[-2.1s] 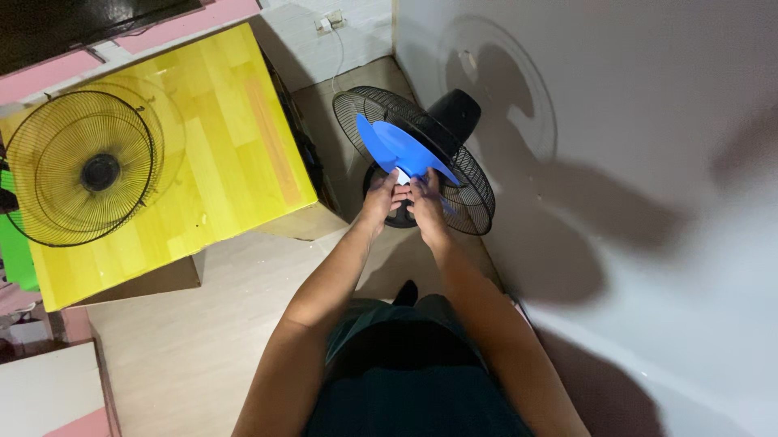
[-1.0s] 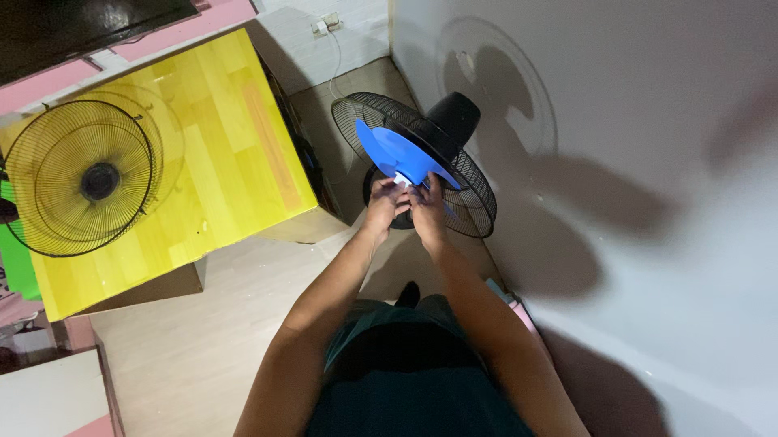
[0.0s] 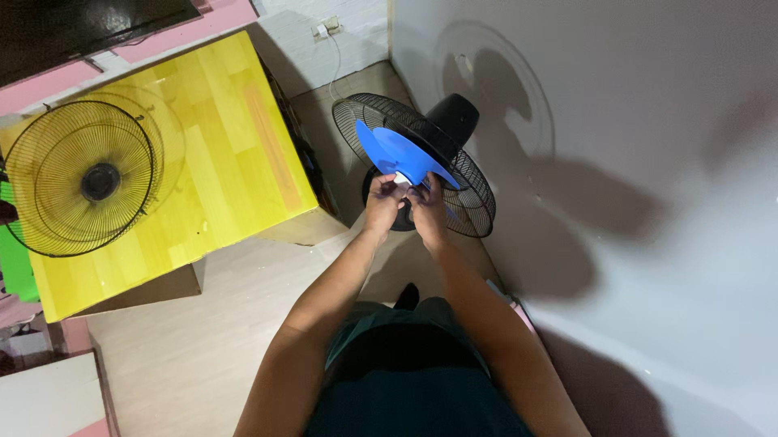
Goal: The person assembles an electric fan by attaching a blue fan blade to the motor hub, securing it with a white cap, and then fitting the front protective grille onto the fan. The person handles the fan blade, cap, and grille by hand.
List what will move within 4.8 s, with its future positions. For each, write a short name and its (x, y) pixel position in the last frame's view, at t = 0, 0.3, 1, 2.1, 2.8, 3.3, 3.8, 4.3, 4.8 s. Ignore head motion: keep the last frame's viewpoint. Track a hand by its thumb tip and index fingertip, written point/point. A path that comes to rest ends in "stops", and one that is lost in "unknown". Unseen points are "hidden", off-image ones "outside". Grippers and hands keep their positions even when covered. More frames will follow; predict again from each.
left hand: (403, 184)/(396, 178) (402, 184)/(394, 177) (398, 183)/(394, 178) (399, 183)/(395, 178) (398, 184)/(395, 180) (394, 180)/(407, 193) (390, 176)/(406, 194) (390, 178)/(403, 195) (397, 181)/(404, 187)

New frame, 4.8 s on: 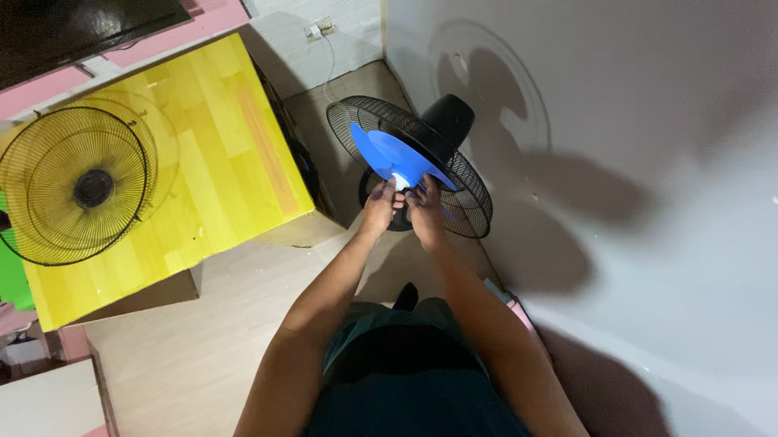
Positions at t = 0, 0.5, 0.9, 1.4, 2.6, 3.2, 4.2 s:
black wire front fan grille: (75, 186) (75, 186) (75, 186) (75, 186) (75, 186) (75, 186) (60, 193)
left hand: (393, 180)/(400, 186) (397, 183)/(396, 186) (398, 183)/(398, 191) (373, 194)/(370, 190) (158, 256)/(154, 249) (119, 267)/(107, 258) (50, 284)/(27, 275)
right hand: (408, 196)/(424, 172) (409, 195)/(425, 173) (410, 194)/(426, 170) (408, 218)/(437, 186) (203, 248)/(200, 234) (147, 247)/(128, 231) (123, 222)/(121, 217)

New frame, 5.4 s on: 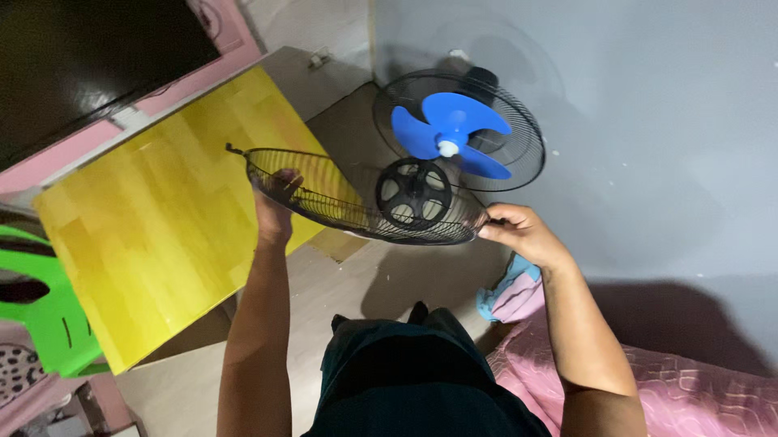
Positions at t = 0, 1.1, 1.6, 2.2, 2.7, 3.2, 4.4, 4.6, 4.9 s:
black wire front fan grille: (362, 204) (454, 174) stops
left hand: (256, 178)/(279, 171) (358, 147)/(376, 152) (361, 152)/(380, 155) (360, 153)/(379, 155) (361, 154)/(373, 158) (368, 150)/(373, 156) (372, 143)/(386, 151) stops
right hand: (482, 232)/(476, 223) (553, 199)/(555, 192) (553, 192)/(557, 189) (548, 196)/(553, 192) (546, 198)/(552, 194) (548, 192)/(554, 187) (551, 188)/(560, 178) stops

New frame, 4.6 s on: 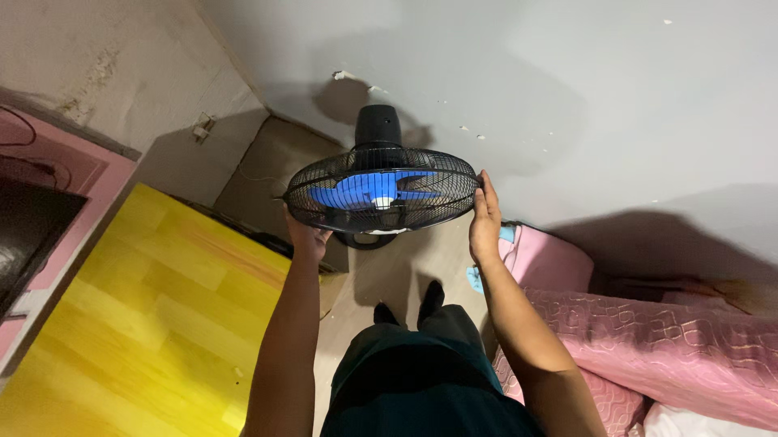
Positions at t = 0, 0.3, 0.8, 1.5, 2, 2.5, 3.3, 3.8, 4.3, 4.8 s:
left hand: (285, 206)/(305, 203) (284, 204)/(308, 197) (285, 202)/(299, 195) (271, 190)/(294, 177) (281, 191)/(290, 179) (276, 190)/(295, 181) (264, 189)/(291, 177) (272, 188)/(294, 178) (296, 205)/(313, 186) (309, 199)/(321, 188)
right hand: (479, 191)/(482, 172) (478, 190)/(480, 173) (486, 189)/(487, 170) (488, 186)/(488, 168) (487, 186)/(488, 168) (484, 187)/(486, 169) (474, 197)/(462, 191) stops

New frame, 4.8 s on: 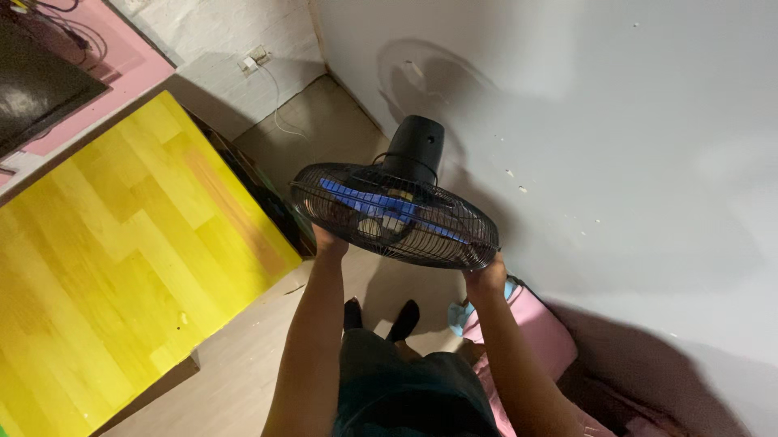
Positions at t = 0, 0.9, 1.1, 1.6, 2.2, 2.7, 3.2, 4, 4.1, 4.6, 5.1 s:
left hand: (321, 195)/(338, 187) (314, 202)/(341, 187) (311, 201)/(341, 186) (311, 204)/(333, 193) (276, 202)/(281, 183) (277, 198)/(279, 181) (277, 198)/(280, 179) (277, 200)/(281, 181) (276, 201)/(281, 182) (279, 201)/(279, 183) (299, 203)/(293, 183)
right hand: (491, 249)/(478, 239) (483, 247)/(477, 240) (482, 247)/(475, 241) (470, 246)/(458, 240) (465, 241)/(453, 235) (460, 241)/(446, 238) (464, 239)/(451, 235) (460, 239)/(448, 237) (461, 239)/(451, 235) (469, 240)/(452, 233) (502, 253)/(489, 240)

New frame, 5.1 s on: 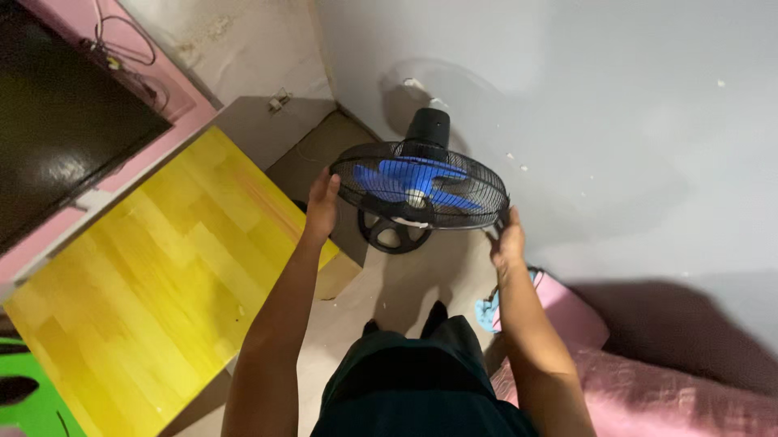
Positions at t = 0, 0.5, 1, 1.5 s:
black wire front fan grille: (417, 194) (403, 208) stops
left hand: (335, 175)/(325, 167) (363, 203)/(350, 181) (403, 244)/(384, 195) (400, 244)/(381, 198)
right hand: (515, 208)/(502, 202) (476, 214)/(497, 191) (407, 241)/(425, 203) (411, 241)/(430, 203)

